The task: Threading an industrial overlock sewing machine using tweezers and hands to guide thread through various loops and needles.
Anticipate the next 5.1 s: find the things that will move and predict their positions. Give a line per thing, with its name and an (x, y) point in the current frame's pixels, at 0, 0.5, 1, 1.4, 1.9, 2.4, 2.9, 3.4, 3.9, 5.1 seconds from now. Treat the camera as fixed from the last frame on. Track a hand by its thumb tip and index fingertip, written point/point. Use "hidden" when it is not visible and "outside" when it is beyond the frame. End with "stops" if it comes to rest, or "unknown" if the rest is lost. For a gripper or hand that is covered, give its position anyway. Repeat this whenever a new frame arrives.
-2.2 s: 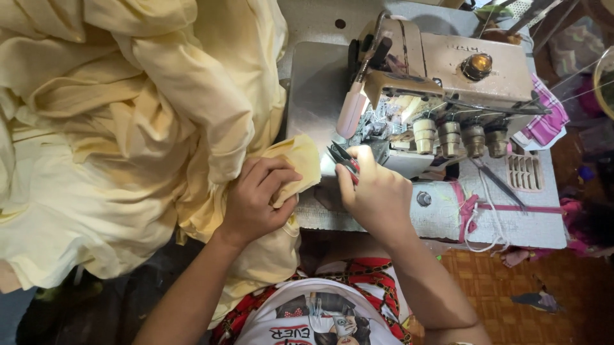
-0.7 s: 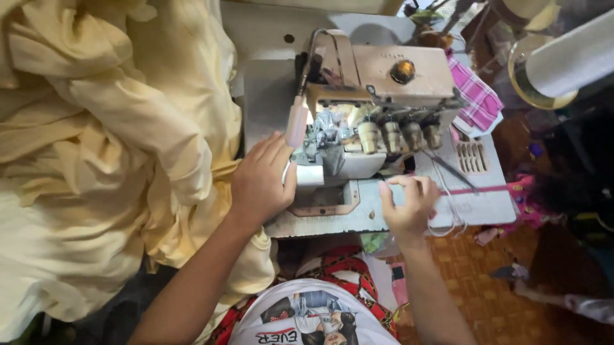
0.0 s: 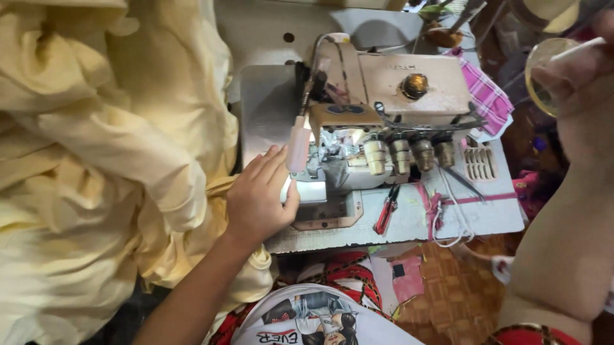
metal tweezers on a string: (464, 182) (464, 182) (464, 182) (464, 182) (464, 182) (464, 182) (464, 182) (464, 182) hidden (536, 286)
hinged front looper cover: (366, 177) (366, 177) (366, 177) (356, 194) (358, 215) stops
black presser foot arm: (301, 79) (301, 79) (301, 79) (301, 79) (301, 79) (301, 79) (301, 79) (301, 79) (297, 78) (270, 101)
left hand: (290, 182)/(289, 157) (286, 178)/(288, 154) (288, 178)/(290, 153) (286, 179)/(288, 154) (303, 171)/(289, 149) (296, 167)/(286, 147) (307, 167)/(283, 147) (317, 161)/(285, 144) (295, 156)/(284, 139) (286, 156)/(291, 139)
right hand: outside/(604, 27) (590, 57)/(591, 40) (361, 194)/(380, 193) (353, 195)/(369, 201) (466, 105)/(480, 83) (488, 6)/outside (491, 94)/(490, 90) unknown

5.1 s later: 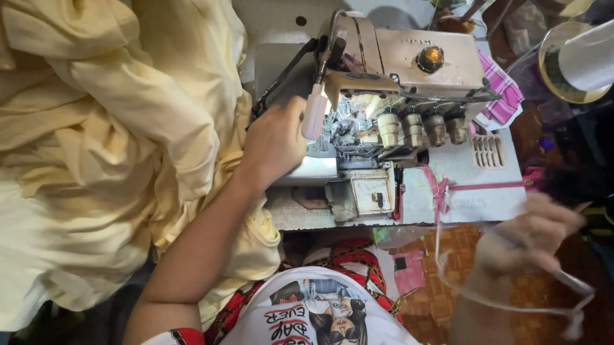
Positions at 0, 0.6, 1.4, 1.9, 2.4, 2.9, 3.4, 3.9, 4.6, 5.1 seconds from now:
metal tweezers on a string: (542, 263) (349, 182) (331, 193) (365, 242) (406, 204) (382, 167) (377, 162) (377, 163) (364, 156) (358, 156)
left hand: (297, 133)/(303, 116) (302, 120)/(297, 126) (305, 120)/(302, 115) (311, 128)/(311, 121) (290, 129)/(285, 117) (313, 132)/(307, 132) (308, 138)/(301, 138) (298, 128)/(295, 111) (306, 127)/(302, 127) (302, 122)/(291, 135)
right hand: (545, 251)/(517, 235) (333, 197)/(332, 200) (304, 177)/(314, 179) (359, 242)/(326, 225) (394, 205)/(382, 198) (371, 166)/(375, 160) (369, 164)/(372, 156) (367, 163)/(371, 157) (357, 158)/(360, 152) (348, 154)/(351, 147)

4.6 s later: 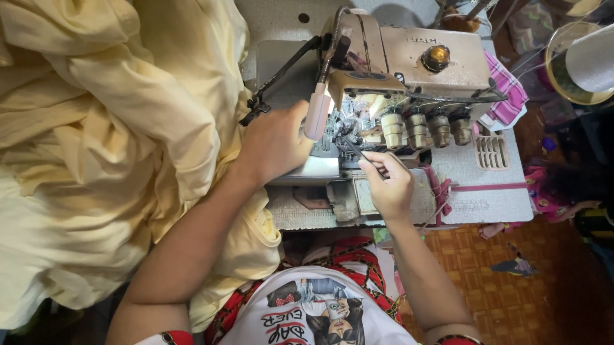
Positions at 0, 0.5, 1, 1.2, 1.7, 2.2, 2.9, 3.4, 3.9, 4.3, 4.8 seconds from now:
metal tweezers on a string: (366, 158) (360, 158) (361, 152) (367, 151) (369, 156) (402, 194) hidden hidden hidden (413, 221) (420, 212)
white sewing thread: hidden hidden hidden hidden (338, 145) (343, 155) (341, 162) (342, 161) (341, 157) (382, 179) (375, 188)
left hand: (308, 128)/(304, 128) (304, 123)/(293, 136) (305, 131)/(295, 139) (305, 130)/(295, 140) (305, 127)/(298, 137) (291, 128)/(288, 123) (358, 183)/(357, 189) (351, 182)/(356, 194) (374, 182)/(368, 187) (377, 175)/(373, 179) (374, 177)/(371, 180)
right hand: (359, 159)/(363, 154) (350, 155)/(353, 149) (364, 158)/(363, 153) (371, 158)/(370, 153) (372, 162)/(372, 158) (393, 191)/(394, 188) (504, 192)/(508, 195) unknown

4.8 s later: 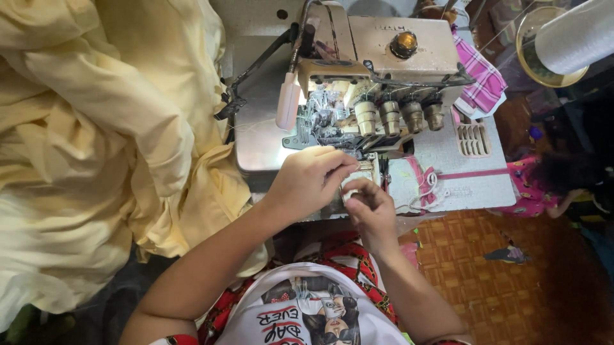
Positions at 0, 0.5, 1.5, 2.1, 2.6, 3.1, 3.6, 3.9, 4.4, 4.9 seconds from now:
metal tweezers on a string: (403, 199) (410, 189) (411, 233) (412, 213) (413, 195) (396, 172) (403, 176) (405, 175) (397, 173) (368, 183)
white sewing thread: (357, 176) (362, 196) (371, 191) (362, 188) (366, 192) (357, 195) (353, 193) (357, 188) (355, 188) (346, 168)
left hand: (353, 164)/(351, 168) (351, 193)/(346, 156) (365, 182)/(365, 185) (364, 177)/(355, 130) (361, 184)/(358, 142) (358, 192)/(359, 155) (357, 191)/(357, 185) (356, 184)/(354, 185) (354, 185)/(354, 183) (342, 170)/(342, 169)
right hand: (344, 202)/(344, 191) (366, 202)/(371, 205) (419, 262)/(398, 259) (423, 304)/(366, 257) (371, 208)/(372, 181) (359, 194)/(353, 169) (356, 187)/(361, 191) (368, 185)/(357, 167) (359, 181)/(366, 187) (365, 184)/(363, 181)

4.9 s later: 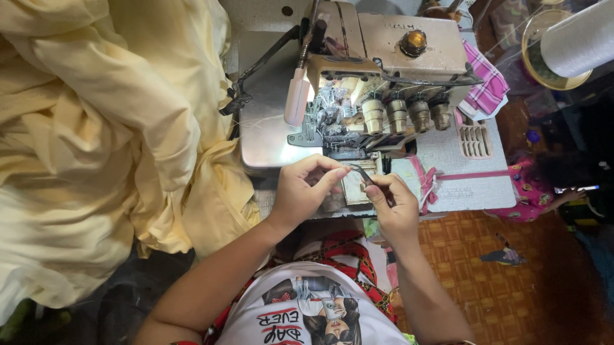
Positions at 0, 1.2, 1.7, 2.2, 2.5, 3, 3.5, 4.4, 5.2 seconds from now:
metal tweezers on a string: (370, 183) (393, 170) (347, 147) (345, 143) (345, 143) (344, 140) (345, 137) (343, 152) (349, 152)
white sewing thread: (348, 168) (315, 139) (325, 133) (325, 130) (325, 130) (325, 127) (326, 122) (319, 135) (277, 112)
left hand: (345, 170)/(345, 168) (295, 138)/(292, 138) (287, 128)/(282, 141) (289, 133)/(282, 141) (288, 131)/(282, 141) (289, 132)/(282, 141) (288, 131)/(282, 143) (298, 117)/(293, 128) (260, 104)/(262, 109)
right hand: (367, 184)/(365, 181) (387, 166)/(387, 168) (347, 149)/(345, 152) (346, 146)/(343, 148) (346, 144)/(342, 148) (347, 143)/(342, 145) (349, 142)/(344, 144) (346, 152)/(339, 157) (346, 151)/(344, 150)

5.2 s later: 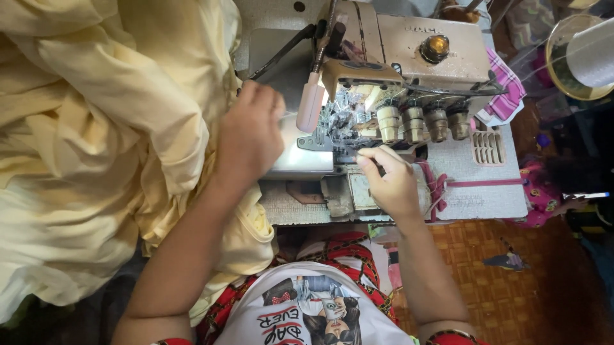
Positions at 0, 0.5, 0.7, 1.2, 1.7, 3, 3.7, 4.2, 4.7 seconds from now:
metal tweezers on a string: (363, 160) (434, 190) (475, 160) (466, 158) stops
black presser foot arm: (277, 58) (277, 58) (277, 58) (277, 58) (277, 58) (293, 52) (312, 47) stops
white sewing thread: (290, 117) (271, 118) (274, 121) (277, 123) (276, 122) (265, 133) hidden hidden hidden
left hand: (272, 108)/(275, 113) (227, 98)/(230, 104) (236, 107)/(243, 115) (240, 112)/(248, 118) (235, 111)/(241, 121) (284, 79)/(284, 93) (288, 120)/(294, 116) (285, 121)/(292, 119) (288, 113)/(301, 108)
right hand: (359, 158)/(357, 156) (431, 191)/(426, 188) (472, 162)/(472, 155) outside outside (576, 197)/(590, 195) (432, 103)/(438, 118) (311, 5)/outside (271, 16)/outside

